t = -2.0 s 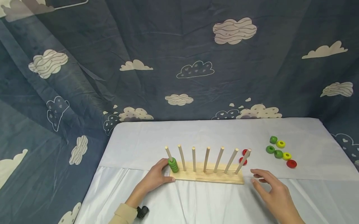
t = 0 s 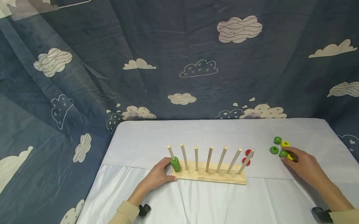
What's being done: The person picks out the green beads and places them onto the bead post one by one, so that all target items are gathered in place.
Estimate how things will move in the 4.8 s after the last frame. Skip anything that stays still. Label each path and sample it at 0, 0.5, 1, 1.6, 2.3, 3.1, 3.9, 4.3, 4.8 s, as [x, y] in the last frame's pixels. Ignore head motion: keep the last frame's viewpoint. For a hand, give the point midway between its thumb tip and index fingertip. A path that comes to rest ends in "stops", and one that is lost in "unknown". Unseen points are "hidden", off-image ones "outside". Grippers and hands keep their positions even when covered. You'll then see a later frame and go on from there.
green wooden bead: [283, 154] [288, 149] [280, 146] [266, 142] [258, 135] [242, 130] [217, 130] [206, 132] [193, 135]
right hand: [287, 154] [290, 149] [282, 145] [268, 142] [260, 136] [246, 133] [222, 134] [210, 136] [197, 137]

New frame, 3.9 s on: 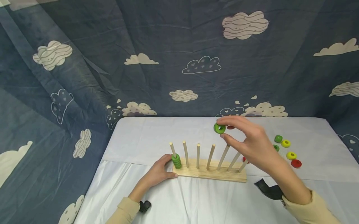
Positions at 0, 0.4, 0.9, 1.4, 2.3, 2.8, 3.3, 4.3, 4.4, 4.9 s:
green wooden bead: [219, 128] [208, 130] [195, 133] [186, 136] [184, 142] [184, 143] [188, 166] stops
right hand: [225, 132] [214, 133] [200, 135] [191, 138] [190, 144] [190, 145] [192, 142] [220, 137] [224, 137] [235, 136]

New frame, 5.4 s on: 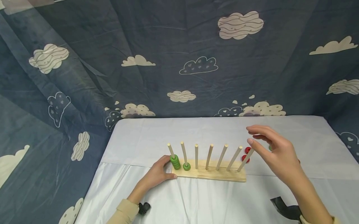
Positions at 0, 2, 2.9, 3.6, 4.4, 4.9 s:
green wooden bead: [270, 147] [271, 147] [269, 146] [269, 137] [262, 129] [253, 123]
right hand: [251, 136] [274, 147] [272, 146] [272, 137] [265, 129] [256, 125]

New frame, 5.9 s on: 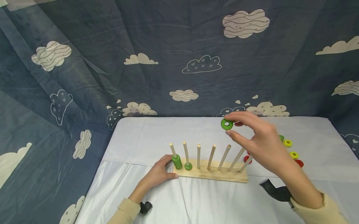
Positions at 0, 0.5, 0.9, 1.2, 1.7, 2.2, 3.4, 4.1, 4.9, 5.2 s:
green wooden bead: [227, 124] [210, 124] [196, 127] [185, 131] [174, 137] [171, 140] [175, 156] stops
right hand: [231, 128] [214, 129] [200, 130] [190, 134] [179, 139] [176, 142] [179, 142] [191, 164] [216, 177] [226, 178]

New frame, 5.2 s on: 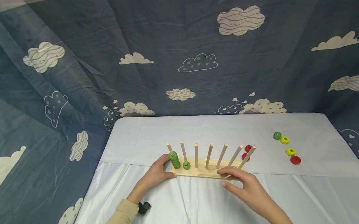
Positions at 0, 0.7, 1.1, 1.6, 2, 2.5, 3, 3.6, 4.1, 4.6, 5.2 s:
green wooden bead: [277, 135] [277, 135] [277, 135] [277, 135] [277, 135] [277, 135] [278, 134] [280, 131] [277, 132] [272, 131] [261, 124]
right hand: [223, 176] [257, 165] [276, 151] [285, 139] [283, 134] [281, 135] [281, 134] [283, 131] [279, 133] [276, 132] [265, 124]

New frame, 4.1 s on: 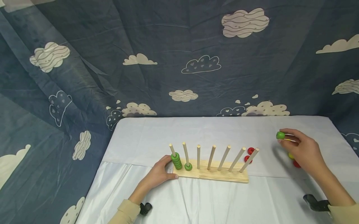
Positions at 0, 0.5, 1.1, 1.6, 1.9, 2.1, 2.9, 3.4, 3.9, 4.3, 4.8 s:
green wooden bead: [280, 135] [276, 133] [265, 126] [254, 123] [245, 122] [238, 123] [213, 127] [197, 130] [182, 135] [174, 137] [170, 142]
right hand: [282, 136] [279, 134] [268, 127] [257, 125] [249, 125] [242, 126] [218, 131] [203, 133] [187, 138] [180, 140] [175, 145]

